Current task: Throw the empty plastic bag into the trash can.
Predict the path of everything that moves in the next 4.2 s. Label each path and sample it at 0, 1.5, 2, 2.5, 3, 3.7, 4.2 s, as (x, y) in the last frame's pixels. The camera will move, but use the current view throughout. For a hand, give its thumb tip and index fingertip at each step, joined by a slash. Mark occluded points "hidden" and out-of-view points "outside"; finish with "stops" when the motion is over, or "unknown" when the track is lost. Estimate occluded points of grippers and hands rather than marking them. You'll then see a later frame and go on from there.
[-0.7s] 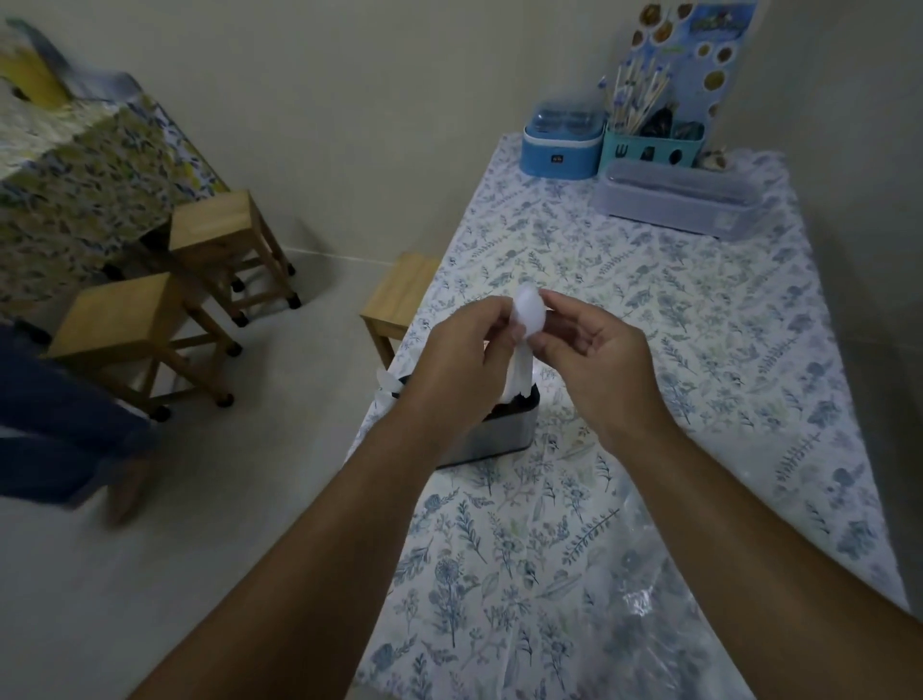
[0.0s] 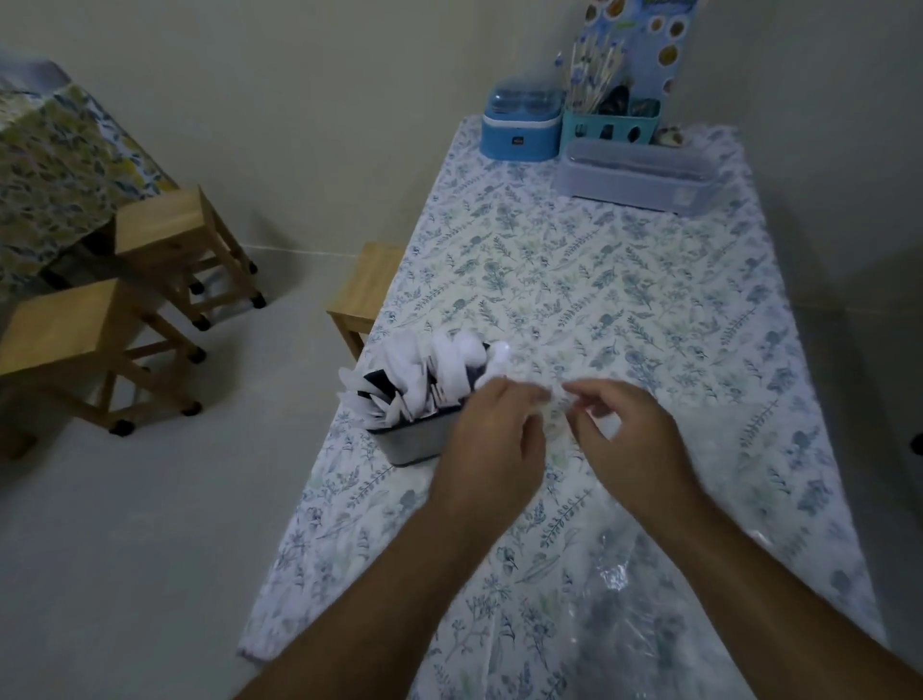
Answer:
clear plastic bag: (656, 563) (656, 563) (687, 582) (688, 584) (649, 665) (746, 650) outside
left hand: (534, 411)/(545, 389) (628, 608)/(614, 458) (646, 553)/(607, 446) (552, 477)/(578, 522) (563, 548)/(558, 539) (724, 645)/(731, 595) outside
right hand: (572, 413)/(565, 388) (670, 580)/(689, 468) (682, 566)/(706, 479) (809, 555)/(766, 582) (726, 615)/(734, 605) outside/(819, 675) outside

